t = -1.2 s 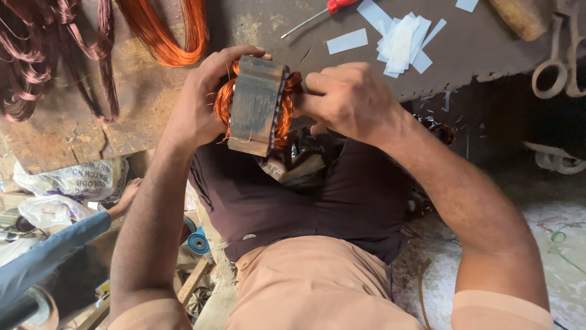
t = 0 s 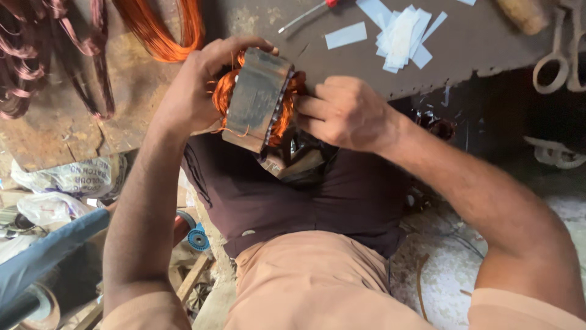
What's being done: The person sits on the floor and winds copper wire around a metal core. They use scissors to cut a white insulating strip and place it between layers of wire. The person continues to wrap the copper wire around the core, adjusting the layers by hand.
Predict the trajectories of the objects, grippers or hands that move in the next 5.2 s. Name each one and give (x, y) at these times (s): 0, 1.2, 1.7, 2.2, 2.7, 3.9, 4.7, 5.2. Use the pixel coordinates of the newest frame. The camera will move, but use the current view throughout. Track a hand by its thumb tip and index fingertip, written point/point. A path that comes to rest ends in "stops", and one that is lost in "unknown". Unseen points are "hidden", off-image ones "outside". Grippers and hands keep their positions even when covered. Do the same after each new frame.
white insulating strip: hidden hidden (341, 136) (314, 176) (303, 115) hidden hidden hidden
left hand: (259, 98)/(265, 47) (260, 100)/(256, 30) (268, 174)/(252, 154) (312, 181)/(315, 168) (173, 143)/(174, 141) (242, 85)/(231, 57) (251, 87)/(249, 49) (252, 84)/(250, 50)
right hand: (309, 118)/(305, 115) (370, 83)/(387, 57) (357, 137)/(357, 129) (326, 181)/(330, 169) (316, 124)/(321, 116) (302, 111)/(306, 110) (303, 108)/(308, 102) (297, 104)/(300, 105)

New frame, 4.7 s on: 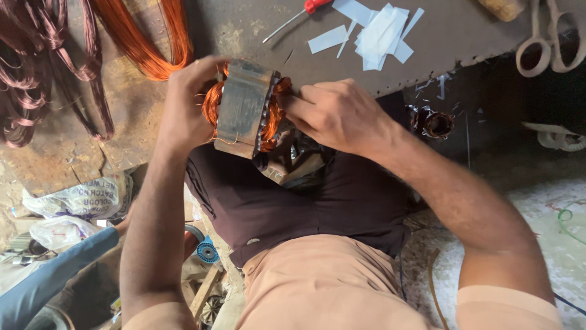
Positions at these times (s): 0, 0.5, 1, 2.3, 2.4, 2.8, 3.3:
left hand: (239, 98)/(234, 62) (239, 96)/(235, 64) (242, 93)/(239, 64) (233, 93)/(236, 71) (233, 93)/(235, 68) (250, 101)/(246, 44) (251, 103)/(248, 51)
right hand: (291, 115)/(295, 109) (284, 111)/(287, 112) (287, 108)/(295, 109) (296, 118)/(279, 106) (295, 117)/(280, 107) (294, 114)/(299, 111) (300, 112)/(294, 107)

